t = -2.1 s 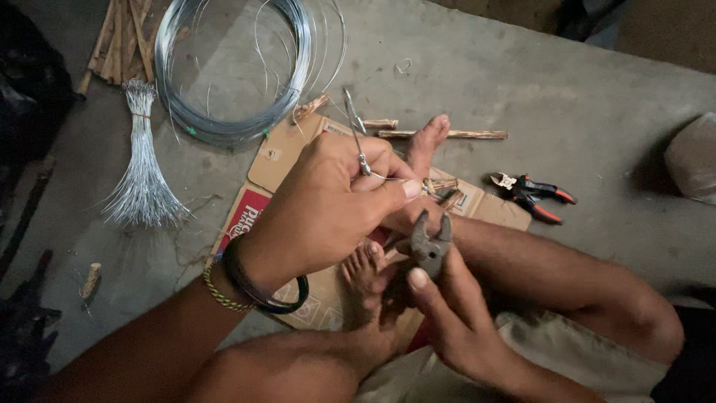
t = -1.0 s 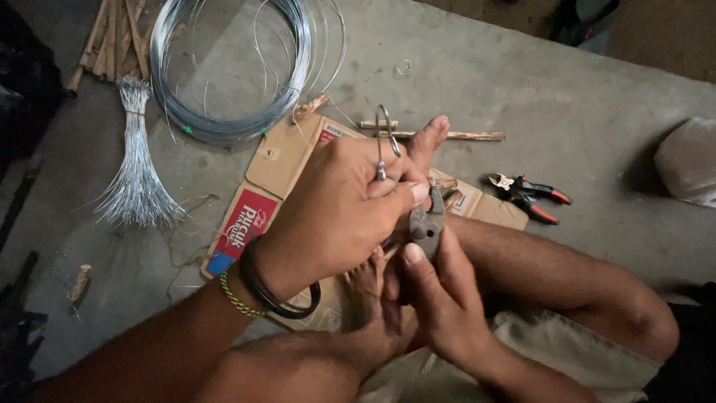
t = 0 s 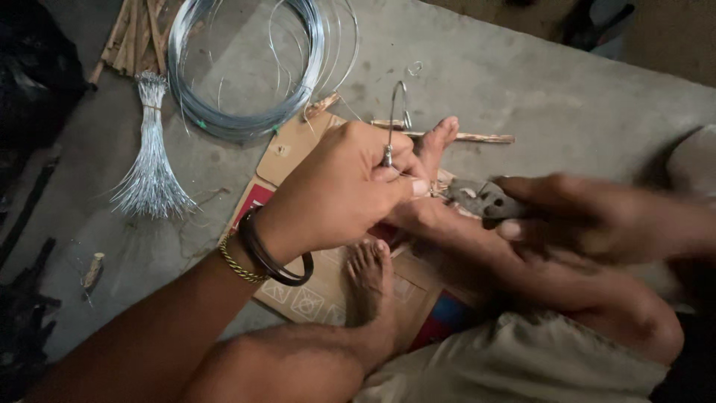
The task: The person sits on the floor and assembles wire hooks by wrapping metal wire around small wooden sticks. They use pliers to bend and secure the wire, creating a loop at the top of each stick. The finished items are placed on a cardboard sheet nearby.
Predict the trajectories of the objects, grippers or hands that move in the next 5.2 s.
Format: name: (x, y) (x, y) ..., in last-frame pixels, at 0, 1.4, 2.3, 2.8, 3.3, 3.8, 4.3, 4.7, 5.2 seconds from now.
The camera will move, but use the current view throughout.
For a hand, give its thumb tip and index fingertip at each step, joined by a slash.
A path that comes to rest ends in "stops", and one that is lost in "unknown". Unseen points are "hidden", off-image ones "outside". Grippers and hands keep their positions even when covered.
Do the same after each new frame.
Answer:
grey metal pliers: (490, 203) (481, 231) (433, 223) (425, 216) (454, 227) (498, 199) (424, 250) (376, 251) (387, 245)
wire hook and wooden stick assembly: (388, 158) (422, 202) (380, 147) (389, 152) (400, 170) (429, 178) (375, 165) (392, 162) (400, 140)
left hand: (419, 185)/(412, 184) (432, 228)/(432, 213) (425, 165)/(391, 180) (424, 177)/(420, 177) (414, 198)/(409, 200) (448, 213)/(434, 204) (381, 126)/(376, 144) (410, 132)/(371, 166) (419, 149)/(378, 167)
right hand: (497, 206)/(477, 217) (533, 251)/(476, 214) (422, 244)/(407, 229) (410, 234)/(394, 220) (462, 257)/(456, 219) (416, 151)/(385, 156) (432, 275)/(411, 252) (373, 273)/(352, 268) (381, 261)/(362, 256)

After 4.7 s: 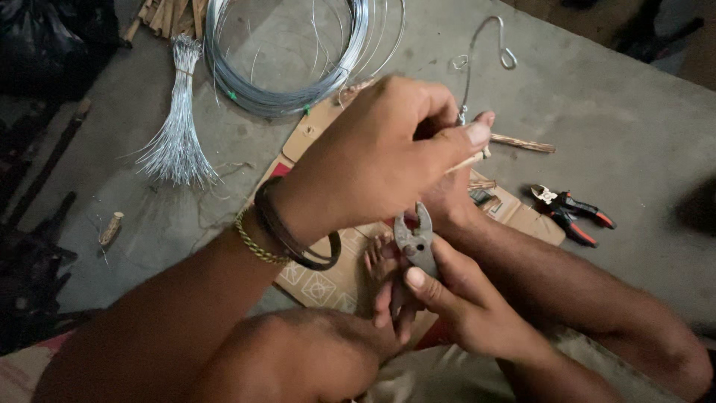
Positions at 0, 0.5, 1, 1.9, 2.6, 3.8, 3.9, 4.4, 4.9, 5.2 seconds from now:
grey metal pliers: (416, 249) (427, 243) (442, 244) (486, 207) (472, 192) (466, 222) (465, 222) (449, 238) (470, 260) (477, 285)
wire hook and wooden stick assembly: (464, 159) (477, 136) (470, 134) (492, 142) (479, 148) (503, 153) (500, 156) (487, 146) (488, 155) (473, 104)
left hand: (493, 128)/(436, 160) (499, 149)/(445, 162) (491, 147)/(443, 165) (505, 159)/(458, 171) (421, 163)/(458, 136) (436, 164)/(476, 122) (457, 171)/(481, 171) (464, 188)/(474, 186) (437, 173)/(474, 177) (444, 130)/(450, 88)
right hand: (412, 271)/(387, 263) (421, 260)/(398, 252) (454, 271)/(434, 190) (517, 242)/(484, 219) (482, 222)/(458, 210) (470, 248)/(445, 193) (462, 244)/(442, 191) (442, 256)/(416, 242) (460, 277)/(440, 262) (466, 298)/(448, 279)

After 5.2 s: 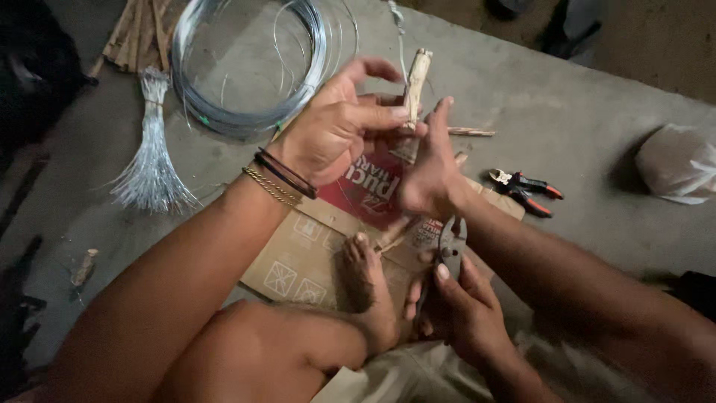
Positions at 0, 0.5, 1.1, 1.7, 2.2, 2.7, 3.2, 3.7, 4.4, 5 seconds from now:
grey metal pliers: (450, 253) (448, 258) (444, 237) (444, 232) (439, 238) (431, 244) (435, 247) (428, 248) (440, 257) (435, 259)
wire hook and wooden stick assembly: (415, 90) (396, 98) (386, 115) (420, 153) (408, 163) (402, 168) (410, 160) (413, 160) (430, 173) (431, 167)
left hand: (394, 112)/(395, 80) (393, 120)/(404, 96) (389, 134)/(389, 103) (423, 174)/(424, 146) (416, 177)/(415, 152) (409, 187)/(411, 158) (416, 179)/(414, 161) (417, 187)/(427, 152) (432, 189)/(455, 161) (427, 180)/(442, 155)
right hand: (442, 265)/(424, 254) (440, 276)/(428, 268) (456, 257)/(416, 247) (452, 248)/(415, 253) (449, 257)/(411, 256) (443, 263)/(406, 255) (444, 271)/(408, 241) (434, 267)/(409, 265) (455, 270)/(411, 256) (445, 274)/(410, 268)

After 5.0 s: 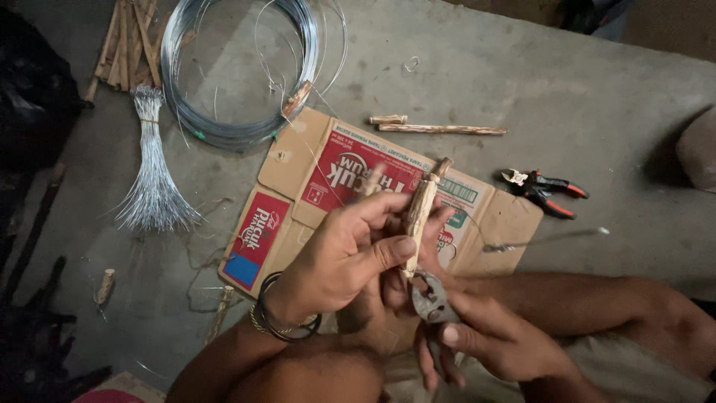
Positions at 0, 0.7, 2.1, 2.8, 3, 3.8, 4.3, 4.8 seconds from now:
grey metal pliers: (434, 307) (427, 301) (414, 302) (424, 313) (434, 310) (432, 302) stops
wire hook and wooden stick assembly: (420, 222) (411, 232) (386, 241) (402, 232) (400, 224) (386, 222) (392, 222) (394, 220)
left hand: (413, 243)/(434, 204) (407, 252)/(423, 225) (394, 260)/(388, 228) (398, 254)/(400, 235) (400, 245)/(399, 228) (394, 240)/(388, 219) (400, 244)/(389, 230) (403, 240)/(392, 227)
right hand: (444, 328)/(409, 314) (440, 323)/(411, 317) (430, 312)/(389, 321) (430, 336)/(412, 326) (445, 326)/(408, 313) (430, 325)/(426, 324) (435, 330)/(440, 327) (433, 328)/(452, 316)

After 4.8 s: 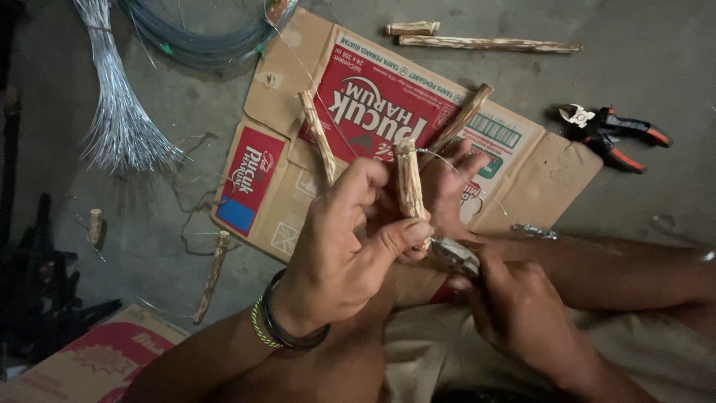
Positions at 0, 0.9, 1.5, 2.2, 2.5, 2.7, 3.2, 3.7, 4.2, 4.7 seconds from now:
grey metal pliers: (459, 259) (455, 242) (467, 246) (454, 278) (452, 279) (449, 280) (451, 281) (463, 288) (458, 291) (466, 289)
wire hook and wooden stick assembly: (411, 190) (406, 185) (404, 174) (404, 240) (408, 274) (404, 292) (402, 257) (438, 215) (439, 214) (456, 252)
left hand: (424, 224)/(408, 198) (414, 207)/(412, 187) (400, 201)/(410, 177) (415, 244)/(411, 217) (420, 260)/(414, 246) (435, 292)/(414, 265) (418, 277)/(412, 234) (428, 248)/(446, 212) (429, 252)/(441, 215) (442, 277)/(457, 255)
right hand: (456, 287)/(479, 274) (486, 262)/(475, 210) (463, 281)/(454, 251) (462, 322)/(411, 303) (462, 327)/(412, 313) (469, 331)/(416, 328) (461, 319)/(424, 315) (470, 328)/(434, 313) (466, 325)/(424, 297) (495, 308)/(456, 282)

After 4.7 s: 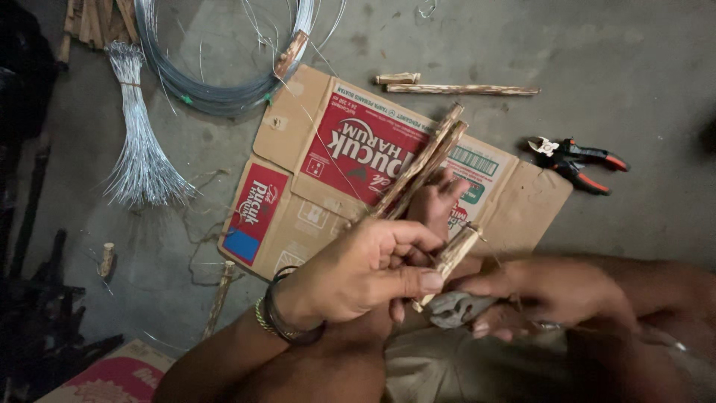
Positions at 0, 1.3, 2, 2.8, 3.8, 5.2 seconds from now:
grey metal pliers: (459, 309) (452, 286) (465, 291) (446, 288) (451, 294) (455, 287)
wire hook and wooden stick assembly: (447, 263) (403, 220) (405, 221) (408, 265) (405, 218) (410, 260)
left hand: (437, 283)/(449, 267) (410, 247)/(413, 220) (408, 246)/(405, 214) (422, 272)/(412, 238) (404, 243)/(405, 212) (393, 247)/(414, 237)
right hand: (486, 324)/(449, 303) (457, 321)/(420, 308) (472, 321)/(424, 304) (457, 324)/(406, 302) (465, 323)/(412, 281) (456, 325)/(409, 290)

